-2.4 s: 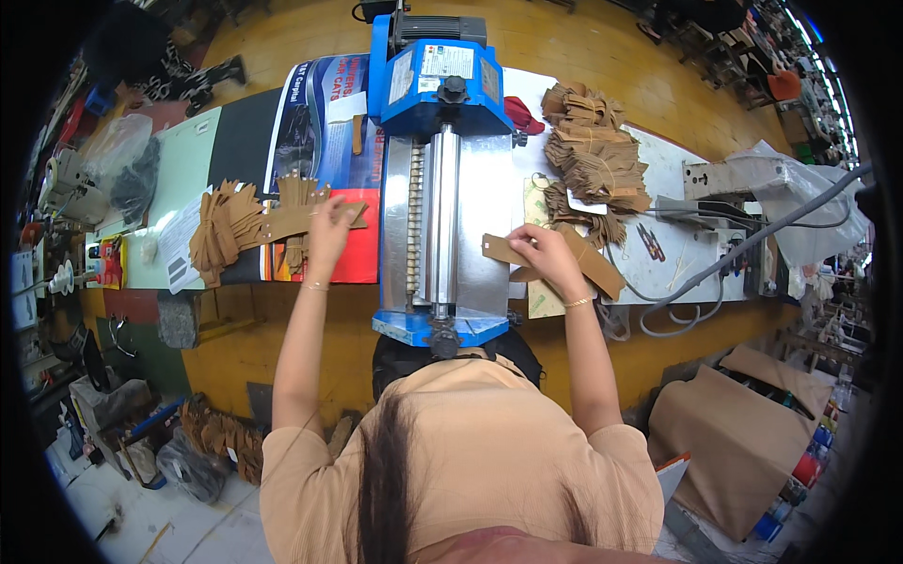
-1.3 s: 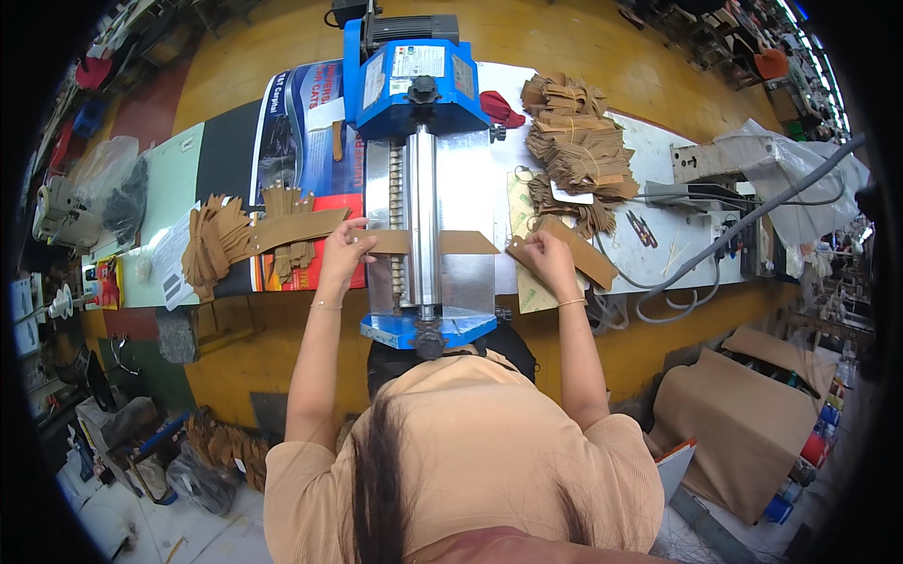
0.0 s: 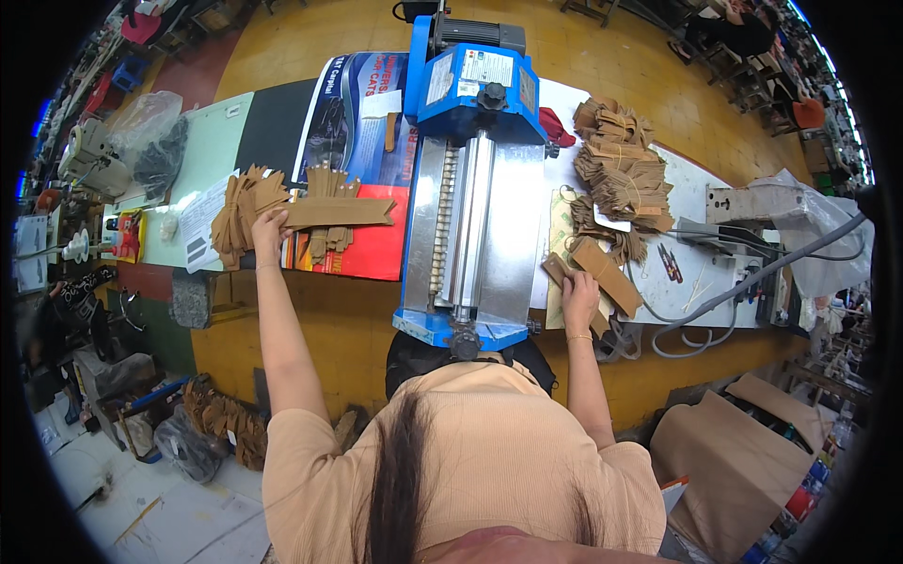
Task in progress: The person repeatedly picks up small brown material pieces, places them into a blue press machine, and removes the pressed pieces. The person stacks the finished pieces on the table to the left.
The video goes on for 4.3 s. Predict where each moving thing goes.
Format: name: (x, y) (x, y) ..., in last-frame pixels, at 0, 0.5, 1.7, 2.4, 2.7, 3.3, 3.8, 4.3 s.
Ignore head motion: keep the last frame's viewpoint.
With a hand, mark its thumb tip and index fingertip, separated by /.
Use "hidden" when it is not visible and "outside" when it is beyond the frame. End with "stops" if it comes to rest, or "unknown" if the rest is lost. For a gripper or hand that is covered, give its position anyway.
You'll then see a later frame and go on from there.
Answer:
brown material strip: (573, 286) (568, 280) (464, 252) (384, 238) (352, 221) (344, 199) (338, 211) (339, 209)
brown material strip: hidden hidden hidden hidden hidden (570, 287) (572, 280) (520, 252)
left hand: (285, 211)/(285, 206) (282, 214)/(275, 203) (415, 239)/(414, 233) (336, 219)/(339, 217) (311, 200)/(314, 197) (295, 183)/(296, 181) (285, 210)/(274, 205) (432, 223)/(435, 226)
right hand: (567, 280)/(570, 276) (570, 269)/(569, 264) (557, 271)/(561, 262) (563, 282)/(569, 271) (567, 276)/(571, 270) (573, 276)/(575, 272) (574, 266)/(575, 261) (497, 235)/(498, 231)

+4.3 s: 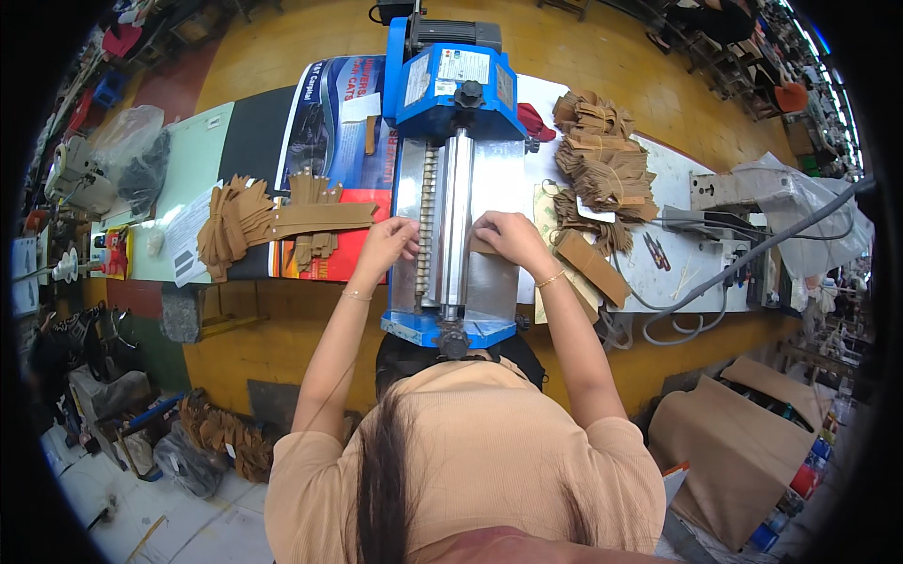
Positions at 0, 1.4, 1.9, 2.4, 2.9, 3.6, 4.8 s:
brown material strip: (505, 248) (370, 234) (318, 216) (323, 210) stops
brown material strip: hidden hidden (564, 265) (564, 262) (536, 263) (484, 239) (359, 230)
left hand: (415, 224)/(419, 227) (317, 230)/(316, 227) (277, 214)/(277, 210) (270, 205)/(269, 202) (297, 219)/(287, 210) (424, 229)/(423, 236) (302, 217)/(298, 217)
right hand: (481, 233)/(481, 228) (552, 275)/(557, 270) (568, 257)/(569, 252) (568, 252)/(570, 246) (530, 249)/(528, 246) (529, 243)/(532, 233) (553, 277)/(557, 275)

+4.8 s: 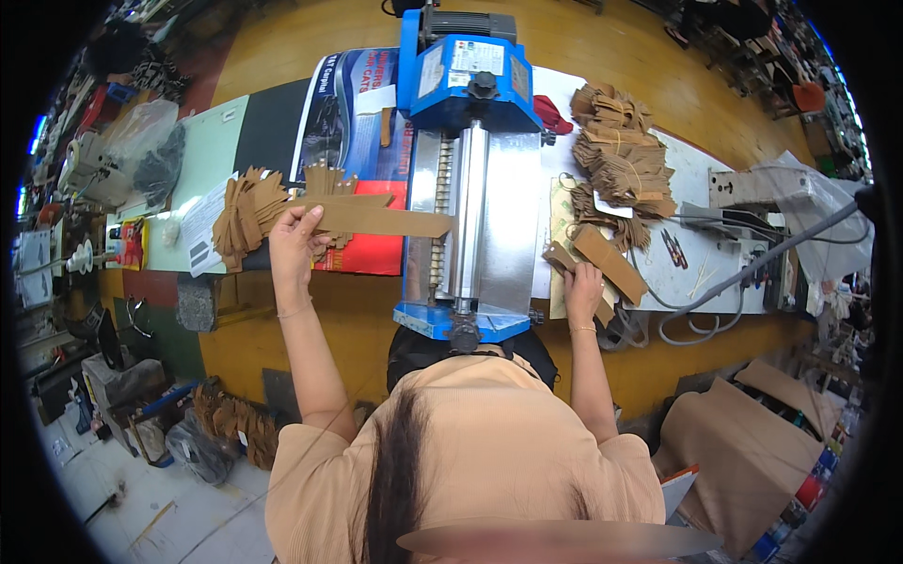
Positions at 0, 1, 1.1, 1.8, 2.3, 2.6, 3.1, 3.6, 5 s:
brown material strip: (371, 221) (335, 208) (337, 208) (337, 208) (337, 208) (337, 208) hidden hidden hidden
brown material strip: hidden (579, 262) (567, 263) (504, 234) (469, 232) (444, 231) (386, 227) (344, 207) (339, 207)
left hand: (316, 208)/(312, 209) (283, 208)/(277, 208) (292, 204)/(282, 203) (450, 213)/(451, 220) (417, 213)/(422, 214) (398, 211)/(403, 213) (340, 210)/(343, 209) (326, 190)/(327, 178) (416, 316)/(413, 310)
right hand: (569, 273)/(574, 271) (584, 243)/(584, 240) (566, 238)/(566, 235) (500, 230)/(504, 220) (561, 254)/(567, 245) (559, 273)/(568, 258) (559, 272)/(570, 259) (571, 265)/(573, 260) (572, 244)/(572, 235)

